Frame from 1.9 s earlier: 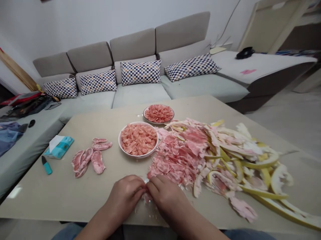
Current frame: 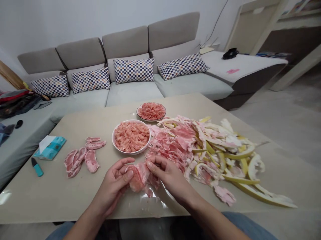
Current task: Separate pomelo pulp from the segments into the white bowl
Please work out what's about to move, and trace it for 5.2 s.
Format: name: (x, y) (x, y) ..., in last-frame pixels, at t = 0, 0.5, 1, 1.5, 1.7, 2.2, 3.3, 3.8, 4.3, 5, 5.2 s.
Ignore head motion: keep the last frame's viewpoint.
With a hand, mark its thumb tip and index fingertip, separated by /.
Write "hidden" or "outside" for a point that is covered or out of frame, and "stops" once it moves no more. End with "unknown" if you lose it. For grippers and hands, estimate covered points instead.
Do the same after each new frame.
pink pomelo segment: (138, 176) (138, 174) (140, 171) (134, 169) (131, 162) (122, 144) (126, 121) stops
left hand: (133, 170)/(133, 160) (136, 169)/(137, 160) (137, 168)/(137, 157) (134, 167)/(134, 155) (134, 165)/(130, 151) (126, 146)/(120, 137) (126, 124)/(124, 115) (122, 120)/(121, 115) (126, 122)/(124, 116) (122, 119)/(123, 115) (126, 121)/(124, 115)
right hand: (145, 161)/(148, 170) (142, 166)/(144, 170) (148, 162)/(147, 157) (144, 170)/(136, 164) (145, 167)/(142, 161) (129, 147)/(126, 144) (132, 124)/(130, 123) (133, 120)/(130, 120) (132, 124)/(129, 123) (135, 127)/(132, 127) (131, 127)/(131, 122)

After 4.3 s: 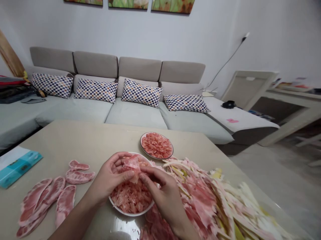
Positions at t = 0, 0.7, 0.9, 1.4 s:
left hand: (136, 171)/(132, 156) (131, 164)/(131, 153) (136, 170)/(134, 156) (139, 179)/(137, 162)
right hand: (142, 174)/(138, 170) (145, 177)/(140, 177) (140, 179)/(142, 170) (144, 180)/(141, 176)

